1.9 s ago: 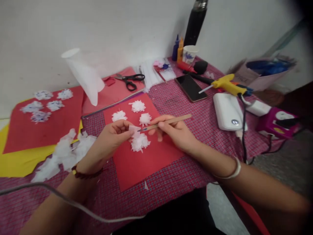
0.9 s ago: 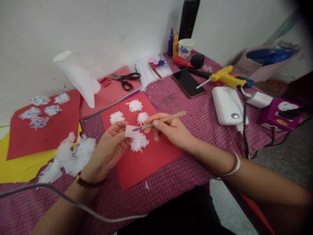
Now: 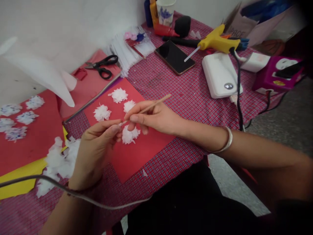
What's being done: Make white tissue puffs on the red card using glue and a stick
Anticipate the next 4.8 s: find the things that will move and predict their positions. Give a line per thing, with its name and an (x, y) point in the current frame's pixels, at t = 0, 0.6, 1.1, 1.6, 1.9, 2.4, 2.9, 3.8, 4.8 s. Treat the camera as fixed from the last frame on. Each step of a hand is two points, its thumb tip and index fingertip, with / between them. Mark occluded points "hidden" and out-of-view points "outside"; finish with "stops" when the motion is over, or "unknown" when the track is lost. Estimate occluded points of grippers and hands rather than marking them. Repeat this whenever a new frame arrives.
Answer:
wooden craft stick: (147, 109) (153, 108) (153, 122) (155, 127) (157, 102) (147, 103) (149, 103) (145, 107) (148, 107)
small white tissue piece: (122, 125) (136, 129) (136, 134) (137, 134) hidden hidden hidden hidden hidden
left hand: (121, 126)/(122, 122) (135, 133)/(133, 138) (133, 131)/(136, 132) (135, 130)/(135, 135) (76, 123)/(80, 121) (62, 143)/(67, 141) (59, 141)/(62, 147) (33, 157)/(35, 156) (64, 143)/(60, 145)
right hand: (126, 117)/(126, 120) (143, 116)/(143, 119) (142, 132)/(140, 135) (140, 133)/(140, 135) (144, 105)/(147, 111) (136, 110)/(138, 117) (136, 110)/(139, 116) (132, 113)/(132, 119) (133, 114)/(135, 118)

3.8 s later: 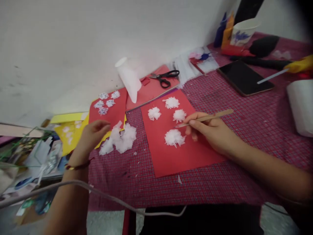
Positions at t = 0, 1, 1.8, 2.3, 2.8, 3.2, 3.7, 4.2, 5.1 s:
wooden craft stick: (204, 119) (206, 120) (214, 116) (200, 129) (218, 119) (211, 124) (209, 120) (214, 125) (200, 159)
small white tissue piece: hidden (121, 126) (165, 125) (177, 131) (171, 129) (171, 128) (173, 131) (178, 135) (181, 145)
left hand: (111, 127)/(111, 127) (126, 125)/(123, 126) (164, 127)/(166, 114) (177, 134)/(170, 122) (176, 129)/(170, 129) (175, 130)/(173, 129) (174, 132)/(172, 129) (178, 136)/(180, 137) (172, 133)/(174, 134)
right hand: (188, 120)/(186, 125) (189, 121)/(188, 126) (194, 115)/(189, 118) (179, 128)/(181, 125) (197, 118)/(191, 120) (191, 124)/(187, 128) (195, 118)/(186, 126) (191, 128)/(186, 133) (189, 156)/(178, 154)

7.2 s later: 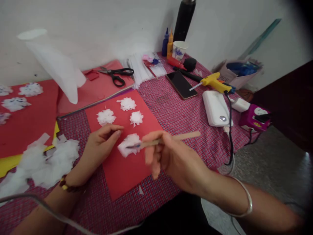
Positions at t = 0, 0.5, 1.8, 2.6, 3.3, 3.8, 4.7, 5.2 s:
wooden craft stick: (164, 140) (170, 129) (155, 139) (154, 141) (160, 138) (166, 126) (156, 121) (158, 120)
small white tissue piece: (126, 149) (141, 142) (136, 145) (135, 146) (138, 144) hidden hidden hidden
left hand: (121, 132)/(124, 132) (135, 148)/(137, 136) (136, 137)/(138, 139) (138, 152)/(139, 140) (133, 147)/(141, 141) (134, 148)/(140, 140) (47, 137)/(37, 142) (46, 140)/(43, 139)
right hand: (162, 126)/(145, 138) (159, 127)/(151, 136) (138, 146)/(142, 157) (139, 147)/(135, 151) (145, 143)/(141, 149) (149, 131)/(146, 139) (144, 125)/(142, 134) (146, 124)/(143, 132)

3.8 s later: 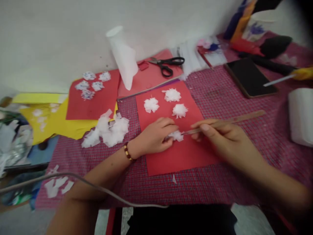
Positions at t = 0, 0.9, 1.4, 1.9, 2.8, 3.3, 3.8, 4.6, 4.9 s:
wooden craft stick: (223, 123) (208, 116) (210, 116) (213, 116) (197, 124) (213, 127) (213, 126) (204, 113) (223, 128)
small white tissue piece: hidden hidden hidden (105, 108) (172, 128) (165, 123) (165, 122) (174, 128) (174, 130)
left hand: (173, 138)/(180, 132) (110, 111)/(105, 113) (109, 113)/(107, 112) (108, 108)/(104, 109) (175, 129)/(169, 121) (172, 123)/(168, 117) (161, 118)/(167, 117) (168, 136)/(177, 137) (181, 130)/(170, 134)
right hand: (197, 124)/(191, 133) (192, 117)/(186, 126) (194, 117)/(187, 125) (198, 117)/(192, 127) (172, 125)/(178, 123) (198, 124)/(180, 128) (196, 123)/(183, 125) (192, 116)/(181, 119) (194, 134)/(190, 132)

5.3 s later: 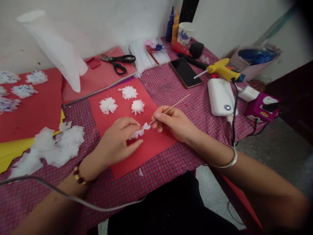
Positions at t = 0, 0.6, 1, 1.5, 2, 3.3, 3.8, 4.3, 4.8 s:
wooden craft stick: (169, 109) (165, 126) (161, 131) (173, 116) (161, 107) (168, 105) (169, 108) (167, 113) (165, 109)
small white tissue piece: (146, 127) (140, 131) (140, 133) hidden hidden hidden hidden hidden hidden
left hand: (141, 139)/(142, 132) (138, 130)/(137, 133) (138, 129)/(137, 133) (135, 125)/(135, 133) (82, 131)/(86, 129) (126, 122)/(130, 120) (134, 121)/(131, 105) (132, 119)/(134, 123) (132, 120)/(130, 123)
right hand: (152, 113)/(154, 120) (146, 133)/(145, 134) (144, 135)/(141, 136) (152, 120)/(151, 125) (145, 113)/(147, 117) (152, 106)/(144, 112) (149, 111)/(143, 115) (146, 119)/(141, 121) (146, 112)/(140, 116)

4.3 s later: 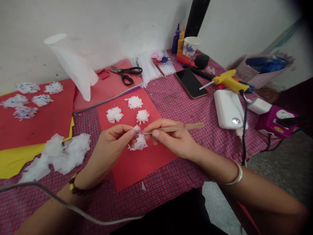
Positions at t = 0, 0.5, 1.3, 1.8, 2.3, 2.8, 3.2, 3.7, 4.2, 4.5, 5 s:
wooden craft stick: (172, 129) (171, 124) (168, 123) (171, 120) (172, 128) (166, 137) (167, 141) (171, 134) (167, 134) stops
small white tissue piece: (136, 130) (137, 130) (132, 133) (148, 132) (147, 141) (146, 143) (144, 142) (145, 144) hidden hidden hidden
left hand: (137, 130)/(138, 135) (137, 133)/(135, 135) (138, 132)/(134, 134) (150, 156)/(145, 143) (143, 137)/(141, 136) (143, 137)/(141, 137) (142, 136)/(140, 139) (143, 137)/(139, 140) (121, 131)/(124, 129) (120, 144)/(125, 142) (123, 146)/(127, 144)
right hand: (151, 133)/(146, 135) (151, 126)/(145, 130) (153, 126)/(148, 125) (162, 117)/(160, 123) (158, 132)/(157, 138) (153, 141)/(150, 147) (152, 143)/(147, 146) (156, 134)/(152, 140) (154, 137)/(153, 145) (153, 139)/(154, 149) (155, 138)/(153, 145)

